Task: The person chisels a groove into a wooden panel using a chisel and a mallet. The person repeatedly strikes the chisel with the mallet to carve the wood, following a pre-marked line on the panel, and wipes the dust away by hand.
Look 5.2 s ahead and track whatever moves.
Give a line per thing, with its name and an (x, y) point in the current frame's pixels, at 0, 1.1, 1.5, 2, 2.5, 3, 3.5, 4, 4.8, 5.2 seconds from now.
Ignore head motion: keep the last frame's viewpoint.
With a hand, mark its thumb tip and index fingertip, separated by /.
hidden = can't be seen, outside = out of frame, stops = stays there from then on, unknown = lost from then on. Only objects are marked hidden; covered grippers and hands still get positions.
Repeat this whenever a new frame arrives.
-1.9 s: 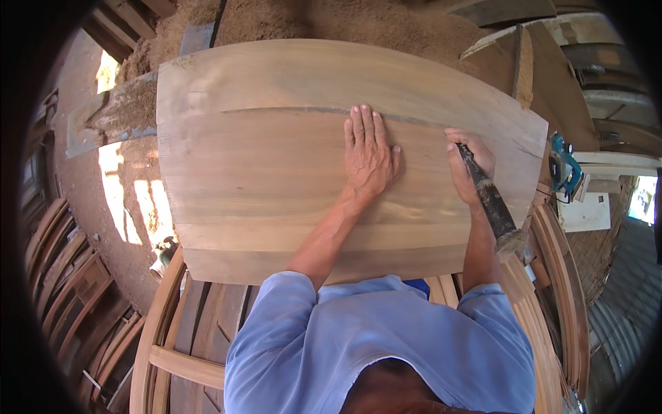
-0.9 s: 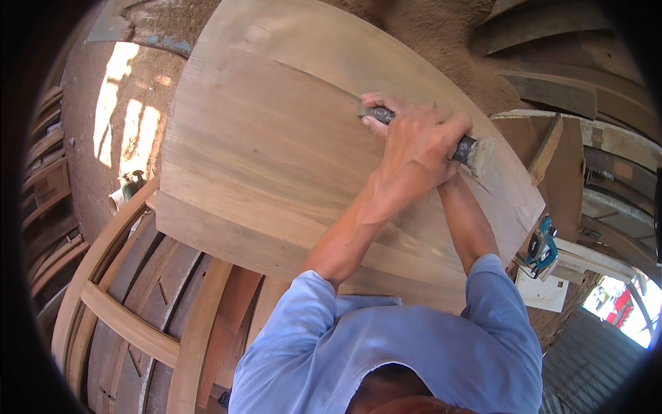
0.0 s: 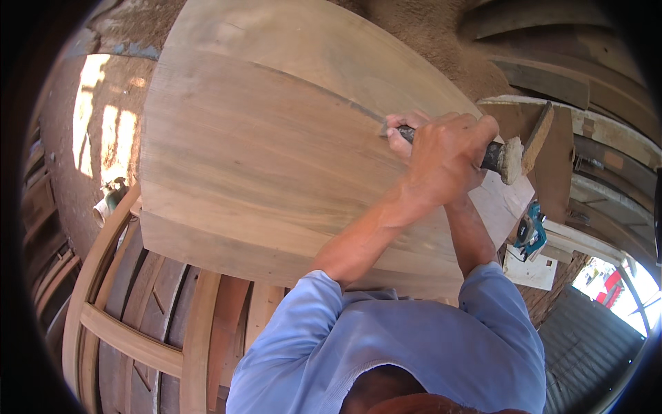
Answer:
metal chisel with dark handle: (440, 143) (462, 212) (420, 208) (430, 209) (421, 216) (363, 180) (362, 178) (359, 176) (368, 145) (342, 185)
left hand: (475, 162)/(483, 143) (411, 160)/(436, 101) (389, 97)/(400, 58) (352, 138)/(350, 99) (377, 75)/(393, 43) (387, 38)/(376, 33) (392, 41)/(379, 35) stops
right hand: (389, 133)/(394, 123) (443, 185)/(452, 173) (434, 210)/(443, 194) (421, 235)/(419, 204) (405, 252)/(416, 221) (346, 226)/(368, 196) (352, 212)/(369, 185) (347, 209)/(364, 184) (352, 183)/(371, 159) (329, 225)/(346, 200)

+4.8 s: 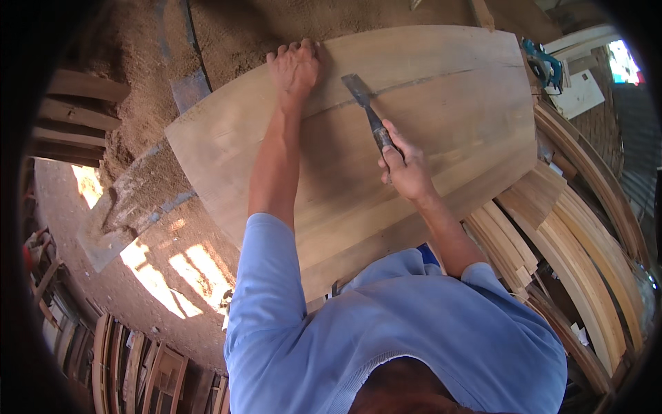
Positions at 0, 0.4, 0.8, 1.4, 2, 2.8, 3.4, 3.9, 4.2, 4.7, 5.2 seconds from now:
metal chisel with dark handle: (373, 119) (383, 157) (382, 162) (367, 128) (372, 146) (364, 149) (425, 146) (401, 176) (390, 179) (409, 145) (364, 157)
left hand: (317, 44)/(307, 49) (316, 46)/(307, 51) (316, 41)/(307, 46) (284, 47)/(275, 57) (285, 45)/(280, 59) (291, 41)/(282, 58) (365, 146)/(352, 113) (392, 129)/(384, 136) (303, 129)/(316, 129) (374, 138)/(360, 107) (286, 152)/(267, 129)
right hand: (387, 151)/(384, 125) (398, 188)/(395, 164) (392, 193)/(392, 169) (381, 159)/(379, 137) (384, 177)/(385, 154) (373, 177)/(376, 153) (446, 181)/(417, 178) (426, 199)/(391, 204) (428, 207)/(402, 196) (423, 184)/(427, 156) (387, 188)/(382, 157)

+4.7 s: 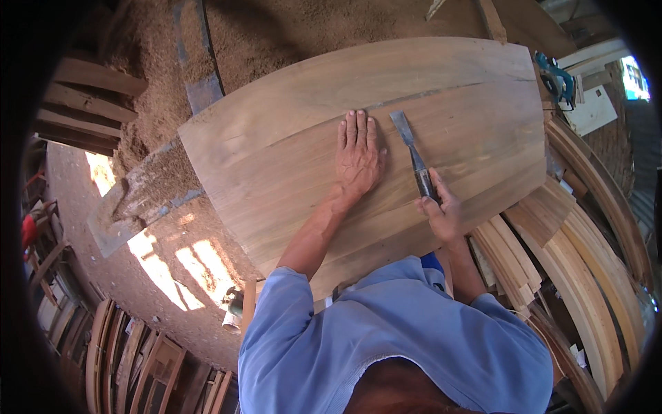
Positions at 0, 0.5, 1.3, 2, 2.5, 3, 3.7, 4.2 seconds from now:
metal chisel with dark handle: (416, 157) (369, 167) (399, 147) (474, 134) (458, 145) (438, 131) (441, 130) (431, 128)
left hand: (381, 149)/(369, 118) (294, 158)/(277, 134) (286, 156)/(262, 136) (477, 147)/(475, 111) (493, 160)/(490, 150) (469, 141)/(462, 123) (474, 142)/(473, 122) (464, 136)/(463, 114)
right hand: (427, 197)/(433, 170) (389, 199)/(387, 168) (416, 178)/(420, 160) (491, 147)/(498, 119) (436, 131)/(437, 110) (421, 120)/(424, 107) (417, 122)/(421, 110) (417, 123)/(419, 107)

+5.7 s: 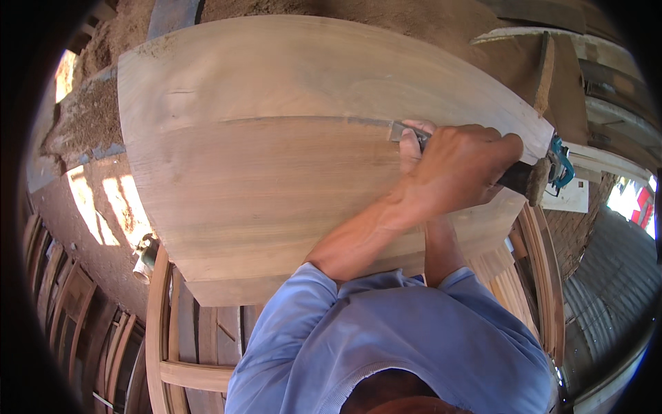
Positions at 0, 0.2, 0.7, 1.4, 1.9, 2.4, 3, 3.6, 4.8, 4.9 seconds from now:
metal chisel with dark handle: (455, 153) (448, 159) (450, 146) (488, 133) (462, 112) (461, 110) (456, 105) stops
left hand: (487, 177)/(495, 160) (484, 172)/(490, 156) (485, 165)/(489, 146) (410, 133)/(398, 81) (399, 144)/(394, 109) (397, 131)/(396, 90) (203, 127)/(165, 114) (240, 169)/(196, 176) (247, 170)/(201, 177) (246, 171)/(200, 178)
right hand: (399, 127)/(401, 115) (389, 133)/(389, 121) (389, 122)/(386, 117) (451, 126)/(447, 123) (437, 109)/(434, 112) (439, 108)/(433, 116) (435, 101)/(428, 111) (429, 97)/(422, 108) (434, 97)/(426, 113) (434, 97)/(426, 112)

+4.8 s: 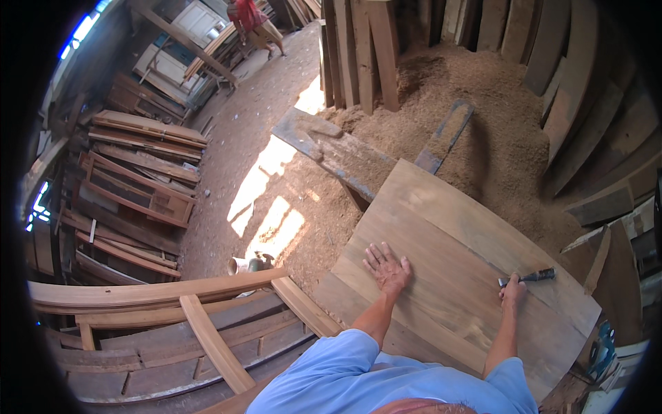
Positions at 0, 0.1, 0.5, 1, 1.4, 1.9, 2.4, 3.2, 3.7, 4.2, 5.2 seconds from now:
metal chisel with dark handle: (525, 278) (526, 278) (525, 277) (525, 278) (526, 278) (526, 277) (523, 276) (531, 385) hidden hidden hidden
right hand: (516, 272)/(509, 283) (516, 271)/(509, 282) (515, 272)/(509, 282) (516, 272)/(510, 282) (516, 272)/(510, 282) (517, 271)/(510, 283) (512, 272)/(507, 281) (530, 372)/(527, 373) unknown

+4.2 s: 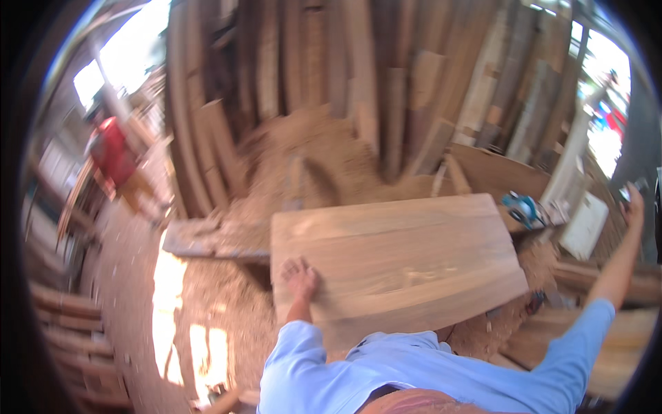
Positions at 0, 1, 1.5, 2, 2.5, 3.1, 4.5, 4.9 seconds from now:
metal chisel with dark handle: (631, 194) (559, 183) (439, 281) (437, 281) (438, 281) (439, 282) (430, 282) (439, 294)
left hand: (310, 270)/(297, 258) (328, 299)/(312, 285) (326, 301)/(309, 288) (327, 300)/(310, 288) (327, 303)/(311, 290) (328, 305)/(311, 291) (313, 264)/(294, 253) (329, 222)/(317, 213)
right hand: (625, 181)/(622, 180) (556, 176)/(554, 181) (430, 280)/(429, 286) (426, 284)/(425, 286) (428, 283)/(428, 291) (429, 282)/(430, 293) (418, 288)/(418, 303) (455, 283)/(458, 292)

